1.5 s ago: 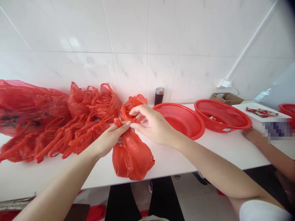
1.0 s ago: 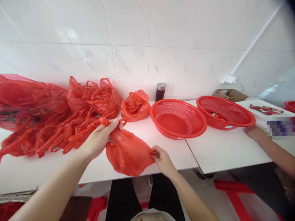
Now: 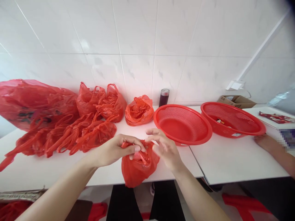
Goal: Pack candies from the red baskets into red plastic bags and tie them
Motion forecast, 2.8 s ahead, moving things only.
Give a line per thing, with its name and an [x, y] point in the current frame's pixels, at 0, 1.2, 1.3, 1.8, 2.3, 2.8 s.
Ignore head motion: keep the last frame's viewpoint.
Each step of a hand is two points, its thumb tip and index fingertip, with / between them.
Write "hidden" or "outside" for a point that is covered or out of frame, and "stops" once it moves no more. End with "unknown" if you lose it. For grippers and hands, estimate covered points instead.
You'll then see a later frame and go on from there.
small red plastic bag of candies: [139, 165] [141, 161] [141, 161] [145, 157] [145, 157] [146, 168]
left hand: [140, 147]/[144, 153] [120, 157]/[125, 159] [125, 154]/[129, 157] [133, 145]/[135, 150] [134, 148]/[133, 153] [116, 165]/[113, 179]
right hand: [150, 149]/[144, 144] [160, 147]/[156, 146] [157, 148]/[154, 146] [165, 143]/[162, 146] [160, 144]/[160, 147] [177, 153]/[174, 155]

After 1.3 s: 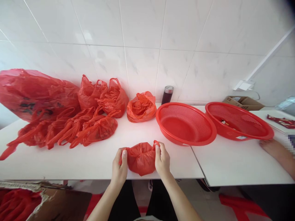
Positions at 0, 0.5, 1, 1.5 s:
small red plastic bag of candies: [141, 158] [146, 154] [145, 154] [146, 165]
left hand: [125, 151]/[129, 154] [134, 142]/[135, 146] [134, 144]/[133, 149] [115, 160]/[113, 175]
right hand: [158, 146]/[155, 144] [166, 141]/[163, 144] [161, 142]/[160, 145] [179, 152]/[175, 153]

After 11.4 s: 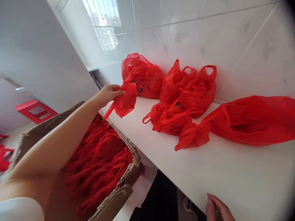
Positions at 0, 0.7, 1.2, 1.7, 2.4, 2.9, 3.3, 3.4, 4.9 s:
tied red plastic bag: [124, 100] [106, 143] [110, 146] hidden hidden hidden hidden hidden hidden
tied red plastic bag: [159, 114] [159, 114] [159, 114] [159, 114] [98, 137] hidden hidden hidden hidden
left hand: [126, 93]/[126, 93] [111, 139]/[110, 138] [113, 140]/[112, 138] [151, 104]/[148, 104] [94, 126]/[99, 125] unknown

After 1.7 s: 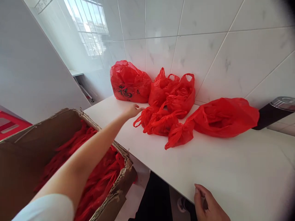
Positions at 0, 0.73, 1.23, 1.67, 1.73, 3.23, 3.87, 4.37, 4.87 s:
tied red plastic bag: [148, 116] [87, 145] hidden hidden hidden hidden hidden hidden hidden
tied red plastic bag: [166, 125] [166, 125] [166, 125] [166, 125] [166, 125] [166, 125] [151, 115] [91, 181] [102, 178]
left hand: [142, 108]/[138, 109] [83, 133]/[88, 132] unknown

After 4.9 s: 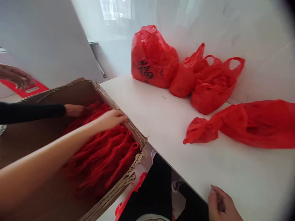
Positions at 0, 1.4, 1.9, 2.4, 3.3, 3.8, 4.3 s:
thin red plastic bag: hidden hidden hidden [269, 115] [275, 98] outside outside
open red bag of spare bags: [260, 124] [260, 124] [260, 124] [260, 124] [265, 122] outside outside
handful of red wrapped candies: hidden outside outside outside [263, 174] stops
right hand: [213, 191]/[214, 188] [217, 196]/[211, 189] outside unknown

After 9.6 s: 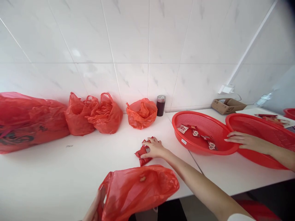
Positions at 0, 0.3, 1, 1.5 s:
thin red plastic bag: hidden hidden [132, 183] [124, 194]
handful of red wrapped candies: [144, 153] [147, 149] [135, 181] [131, 187]
right hand: [142, 158]/[143, 144] [146, 150]/[148, 145] [135, 191]/[133, 175] [158, 171]/[152, 160]

